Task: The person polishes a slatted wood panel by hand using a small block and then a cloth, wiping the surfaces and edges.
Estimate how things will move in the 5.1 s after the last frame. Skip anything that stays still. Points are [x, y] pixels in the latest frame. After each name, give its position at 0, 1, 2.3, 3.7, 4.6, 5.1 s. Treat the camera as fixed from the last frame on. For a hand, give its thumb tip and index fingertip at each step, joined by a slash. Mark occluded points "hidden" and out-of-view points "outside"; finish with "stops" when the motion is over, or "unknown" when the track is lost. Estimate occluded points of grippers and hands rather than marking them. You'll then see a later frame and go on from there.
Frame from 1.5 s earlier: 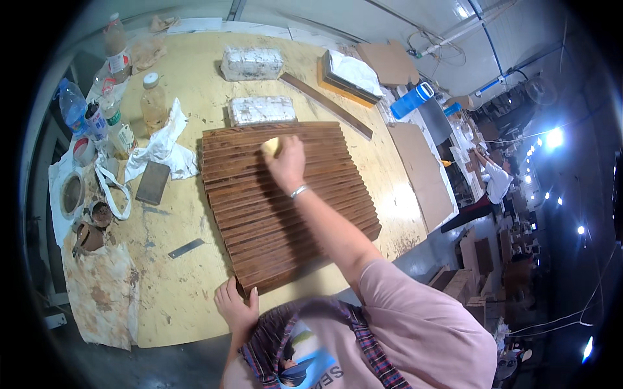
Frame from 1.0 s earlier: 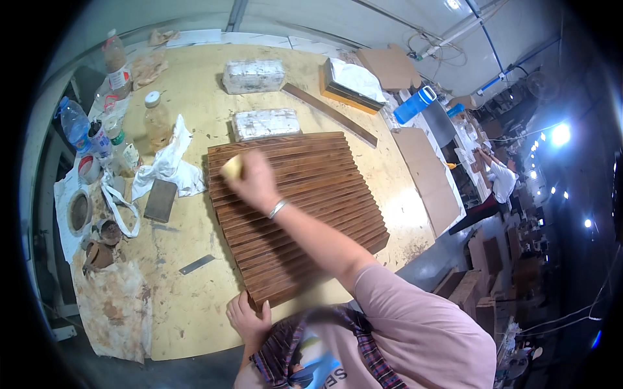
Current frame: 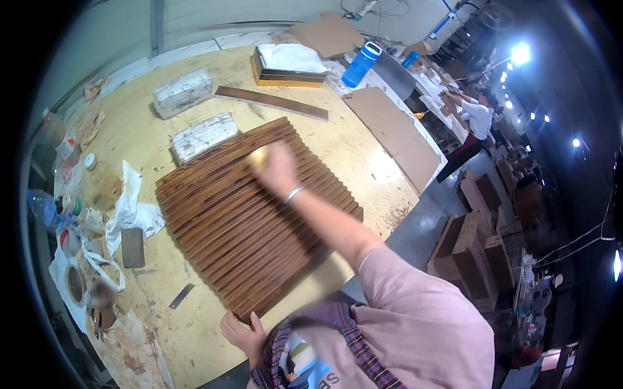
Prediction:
small yellow sanding sponge block: [258, 158] [322, 134] [278, 126] [300, 143] [209, 227] [277, 147]
left hand: [252, 314]/[231, 308] [243, 316]/[224, 310] [238, 320]/[216, 316] [234, 318]/[212, 314] [235, 317]/[214, 313] [240, 317]/[219, 311]
right hand: [256, 161]/[270, 157] [307, 133]/[320, 130] [273, 135]/[281, 129] [299, 152]/[307, 146] [218, 229]/[220, 217] [284, 149]/[285, 138]

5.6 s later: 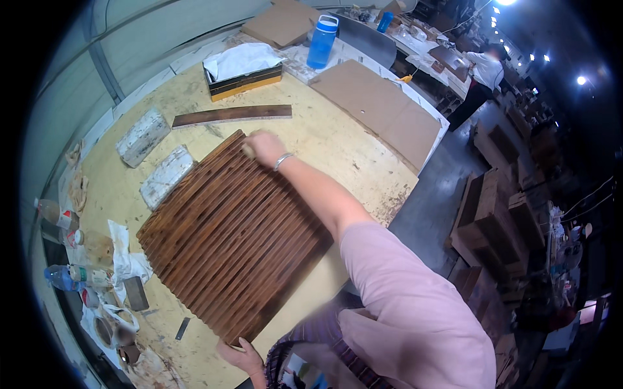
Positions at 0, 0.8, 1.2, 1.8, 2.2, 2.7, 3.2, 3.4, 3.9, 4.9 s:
small yellow sanding sponge block: [248, 149] [247, 137] [226, 215] [281, 157] [286, 161] [279, 165] [240, 207] [223, 186] [154, 246] [187, 208]
left hand: [240, 340]/[220, 337] [241, 340]/[220, 338] [237, 339]/[219, 338] [237, 339]/[218, 337] [237, 338]/[217, 335] [236, 338]/[217, 335] [241, 337]/[220, 335] [245, 338]/[222, 336] [253, 333]/[229, 333] [244, 337]/[225, 334]
right hand: [258, 151]/[246, 146] [255, 143]/[251, 139] [245, 206]/[232, 201] [278, 169]/[271, 159] [288, 169]/[278, 158] [283, 171]/[274, 161] [251, 203]/[239, 197] [228, 194]/[219, 180] [160, 252]/[151, 241] [192, 215]/[184, 205]

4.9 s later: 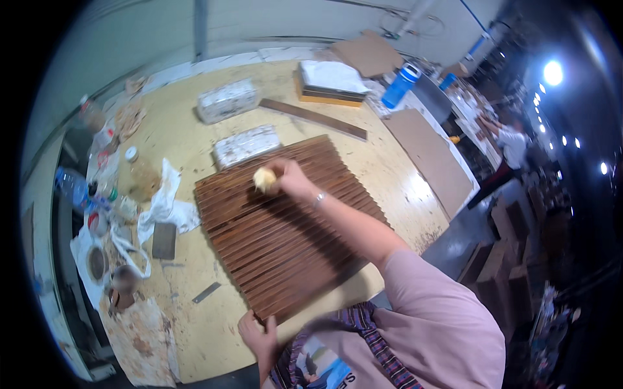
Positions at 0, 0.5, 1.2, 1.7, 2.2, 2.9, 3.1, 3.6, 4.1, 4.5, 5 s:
small yellow sanding sponge block: [264, 179] [331, 271] [294, 194] [303, 142] [313, 143] [240, 165] [296, 140] [295, 147] [325, 150] [185, 211] [321, 136]
left hand: [268, 319]/[248, 311] [320, 279]/[319, 257] [299, 204]/[291, 184] [292, 146]/[304, 134] [301, 146]/[312, 134] [237, 168]/[245, 151] [289, 147]/[296, 129] [286, 152]/[296, 137] [313, 154]/[325, 140] [184, 217]/[185, 193] [312, 140]/[318, 127]
right hand: [267, 187]/[261, 175] [351, 284]/[325, 268] [334, 162]/[329, 154] [320, 163]/[316, 148] stops

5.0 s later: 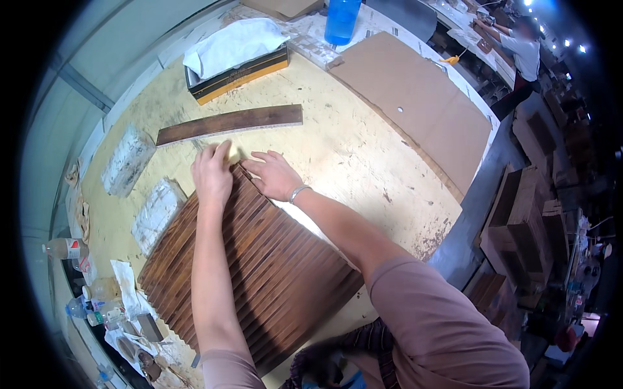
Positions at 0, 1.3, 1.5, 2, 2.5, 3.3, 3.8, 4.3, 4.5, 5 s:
small yellow sanding sponge block: [232, 153] [137, 287] [139, 286] [153, 276] [143, 300] [195, 213] [158, 261] [233, 165] [203, 186] [157, 258]
left hand: [221, 164]/[222, 143] [140, 291]/[129, 277] [140, 296]/[130, 281] [152, 289]/[145, 272] [144, 306]/[135, 290] [193, 224]/[188, 208] [158, 269]/[150, 253] [223, 181]/[225, 158] [198, 195]/[196, 177] [157, 269]/[148, 253]
right hand: [255, 180]/[244, 163] [264, 174]/[249, 157] [265, 173]/[251, 156] [266, 172]/[250, 156] [265, 175]/[250, 158] [265, 172]/[252, 155] [260, 176]/[248, 157] stops

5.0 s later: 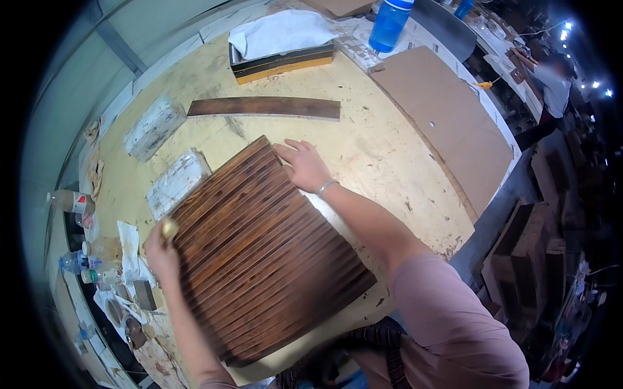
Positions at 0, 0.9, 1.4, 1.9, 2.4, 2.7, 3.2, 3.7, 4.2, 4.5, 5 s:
small yellow sanding sponge block: [168, 229] [156, 263] [250, 176] [258, 167] [147, 263] [143, 265] [147, 271] [167, 254] [150, 289] [150, 289] [175, 287]
left hand: [166, 240]/[160, 221] [157, 274]/[147, 258] [247, 186]/[247, 166] [250, 176]/[257, 158] [149, 272]/[141, 255] [147, 274]/[140, 257] [150, 280]/[143, 264] [174, 260]/[166, 245] [158, 296]/[145, 283] [158, 292]/[147, 281] [175, 289]/[165, 275]
right hand: [286, 167]/[276, 147] [286, 166]/[278, 146] [289, 166]/[280, 145] [287, 166]/[278, 146] [291, 165]/[281, 143] [294, 165]/[282, 144] [297, 161]/[284, 141] [296, 162]/[281, 144] [295, 162]/[281, 143] [294, 162]/[281, 144] [345, 195]/[344, 164]

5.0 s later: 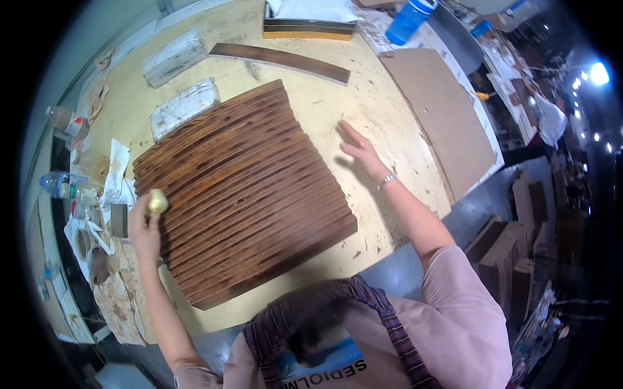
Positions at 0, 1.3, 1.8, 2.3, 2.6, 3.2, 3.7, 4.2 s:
small yellow sanding sponge block: [157, 201] [128, 257] [115, 289] [121, 295] stops
crumpled white wiping cloth: [117, 180] [117, 180] [117, 180] [124, 178] [109, 178] [163, 236] [190, 251] [338, 189]
left hand: [152, 215]/[147, 196] [134, 255]/[126, 242] [120, 279]/[113, 277] [133, 192]/[121, 179] [112, 189]/[108, 183] [173, 245]/[159, 217] [177, 251]/[181, 227] [324, 211]/[336, 189]
right hand: [341, 144]/[343, 121] [330, 230]/[343, 193] [342, 229]/[357, 192] [338, 233]/[352, 195] [341, 232]/[358, 196] [342, 230]/[357, 193] [335, 228]/[353, 195] [320, 236]/[339, 193]

